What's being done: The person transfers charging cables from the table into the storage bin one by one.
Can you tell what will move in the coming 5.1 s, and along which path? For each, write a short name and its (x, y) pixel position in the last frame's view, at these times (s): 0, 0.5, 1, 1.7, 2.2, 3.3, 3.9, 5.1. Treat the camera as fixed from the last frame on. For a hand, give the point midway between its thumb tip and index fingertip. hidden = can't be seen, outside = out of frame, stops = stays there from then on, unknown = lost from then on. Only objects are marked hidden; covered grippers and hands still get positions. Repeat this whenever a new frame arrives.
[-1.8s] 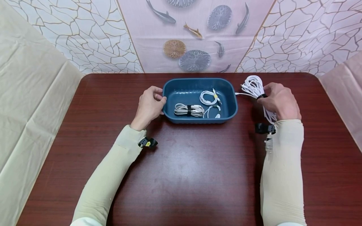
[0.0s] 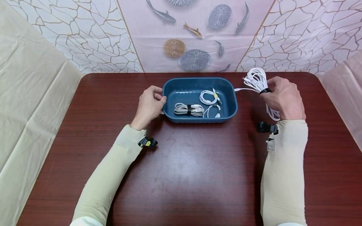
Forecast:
large white cable bundle with black strap: (264, 91) (265, 90) (267, 88) (270, 86) (271, 85) (271, 83) (271, 83) (266, 82)
right hand: (267, 89) (267, 87) (270, 86) (273, 84) (273, 83) (275, 81) (274, 81) (269, 79)

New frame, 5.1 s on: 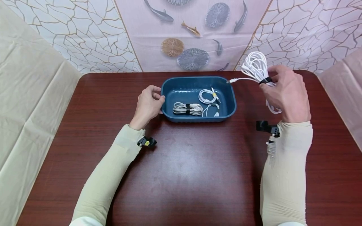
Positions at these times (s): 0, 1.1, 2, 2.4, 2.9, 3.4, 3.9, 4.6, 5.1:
large white cable bundle with black strap: (265, 81) (258, 80) (253, 80) (251, 80) (247, 81) (245, 82) (244, 82) (240, 81) (237, 82)
right hand: (268, 78) (261, 77) (256, 77) (254, 77) (250, 77) (247, 78) (246, 78) (240, 78) (238, 79)

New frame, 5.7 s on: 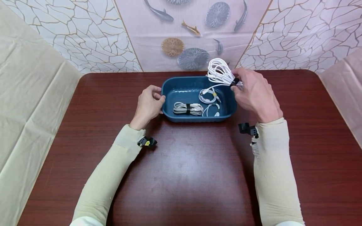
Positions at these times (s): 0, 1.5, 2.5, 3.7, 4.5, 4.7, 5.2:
large white cable bundle with black strap: (234, 82) (226, 82) (221, 83) (213, 84) (208, 85) (207, 86) (204, 88)
right hand: (235, 79) (227, 81) (222, 82) (216, 83) (211, 85) (210, 86) (206, 87)

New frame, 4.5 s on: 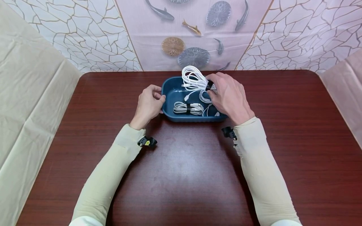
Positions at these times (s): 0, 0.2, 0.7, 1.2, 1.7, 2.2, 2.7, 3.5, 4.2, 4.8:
large white cable bundle with black strap: (209, 85) (207, 86) (204, 88) (203, 88) (202, 89) (200, 91) (199, 92) (198, 93) stops
right hand: (211, 85) (210, 86) (207, 87) (206, 88) (204, 88) (201, 90) (200, 91) (199, 93) stops

